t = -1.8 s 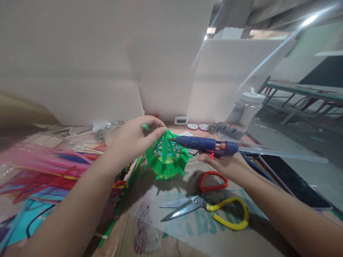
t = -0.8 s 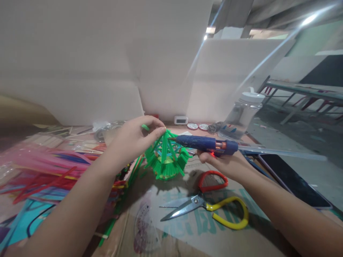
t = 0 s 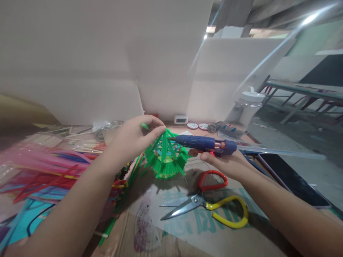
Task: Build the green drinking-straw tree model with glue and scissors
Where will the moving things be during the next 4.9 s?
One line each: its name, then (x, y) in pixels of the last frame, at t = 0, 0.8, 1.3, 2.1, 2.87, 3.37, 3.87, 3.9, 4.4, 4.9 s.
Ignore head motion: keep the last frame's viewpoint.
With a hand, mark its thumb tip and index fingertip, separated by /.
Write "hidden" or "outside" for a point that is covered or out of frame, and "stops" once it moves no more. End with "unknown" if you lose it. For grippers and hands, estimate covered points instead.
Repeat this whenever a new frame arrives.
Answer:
blue hot glue gun: (205, 144) (205, 145) (204, 146) (204, 149) (203, 151) (205, 152) (207, 150) stops
short green straw piece: (145, 126) (145, 126) (145, 126) (145, 126) (145, 126) (145, 126) (147, 128) (147, 128) (149, 130) (151, 132)
left hand: (165, 128)/(163, 130) (165, 128)/(163, 130) (165, 128)/(163, 131) (164, 128)/(163, 130) (163, 128)/(163, 130) (164, 127)/(163, 129) (168, 126)/(167, 129) (168, 126)/(167, 130) (169, 126)/(170, 129) (170, 129)/(173, 129)
right hand: (197, 154)/(196, 153) (194, 153)/(196, 152) (194, 155)/(195, 151) (192, 161)/(194, 157) (195, 164)/(197, 160) (196, 166)/(196, 161) unknown

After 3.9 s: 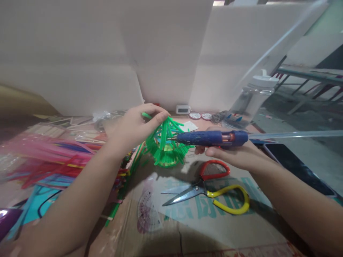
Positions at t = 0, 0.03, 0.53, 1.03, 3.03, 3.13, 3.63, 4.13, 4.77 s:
blue hot glue gun: (212, 139) (212, 138) (216, 138) (214, 137) (213, 135) (214, 134) (216, 131) (219, 128) (216, 137)
green straw tree model: (168, 143) (168, 143) (172, 143) (173, 142) stops
short green straw piece: (146, 116) (146, 116) (148, 118) (150, 120) stops
left hand: (168, 114)/(168, 117) (168, 113)/(168, 118) (170, 113)/(171, 117) (171, 116)/(174, 117) stops

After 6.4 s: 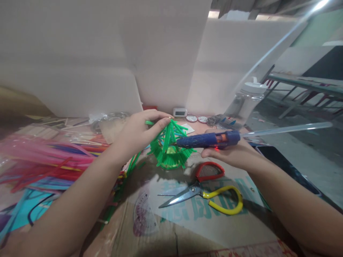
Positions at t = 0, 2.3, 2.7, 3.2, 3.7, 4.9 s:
blue hot glue gun: (207, 141) (208, 142) (218, 134) (205, 120) (194, 125) (205, 136)
short green straw piece: (150, 123) (150, 123) (150, 122) (125, 99) hidden (224, 124)
left hand: (171, 120)/(174, 121) (171, 120)/(173, 121) (171, 120)/(173, 120) (144, 106)/(145, 97) (140, 128)/(148, 135) (148, 122)/(150, 120)
right hand: (195, 154)/(191, 140) (195, 155)/(202, 150) (207, 143)/(205, 139) (202, 125)/(201, 126) (201, 126)/(202, 122) (220, 141)/(215, 146)

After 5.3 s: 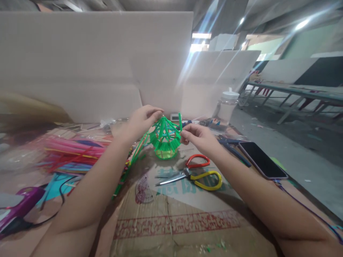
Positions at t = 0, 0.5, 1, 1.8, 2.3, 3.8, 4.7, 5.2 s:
green straw tree model: (165, 138) (167, 142) (166, 145) (165, 147) (165, 146) (167, 145) stops
short green straw piece: (181, 124) (180, 132) (170, 137) (168, 137) (167, 136) (167, 134) hidden hidden
left hand: (162, 113)/(164, 114) (166, 116)/(165, 119) (166, 119)/(166, 123) (168, 125)/(167, 124) (166, 126)/(167, 123) (158, 114)/(159, 124) (168, 129)/(169, 122) (167, 129)/(169, 122)
right hand: (180, 132)/(182, 137) (179, 139)/(183, 145) (171, 148)/(173, 155) (170, 146)/(171, 154) (169, 146)/(169, 152) (171, 127)/(172, 135) (171, 132)/(170, 137) (171, 132)/(170, 137)

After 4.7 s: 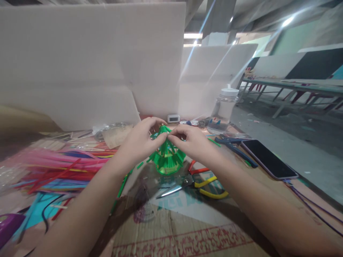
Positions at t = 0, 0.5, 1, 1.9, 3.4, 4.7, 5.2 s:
right hand: (170, 137)/(169, 142) (170, 137)/(169, 142) (170, 136)/(169, 143) (170, 136)/(170, 141) (167, 154)/(170, 148) (170, 142)/(172, 143) (172, 143)/(173, 146)

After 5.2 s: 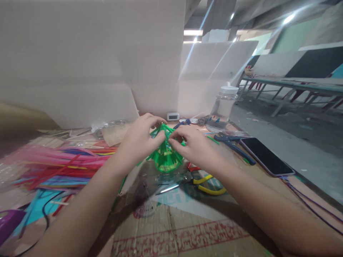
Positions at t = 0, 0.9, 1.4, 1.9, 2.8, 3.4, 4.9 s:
scissors with red and yellow handles: (188, 179) (188, 179) (188, 179) (188, 179) (191, 150) (193, 129) (191, 146)
green straw tree model: (168, 149) (167, 149) (167, 149) (168, 149) (167, 147) (170, 148) (160, 151)
right hand: (171, 140)/(172, 143) (171, 136)/(168, 134) (170, 135)/(167, 135) (176, 130)/(177, 133) unknown

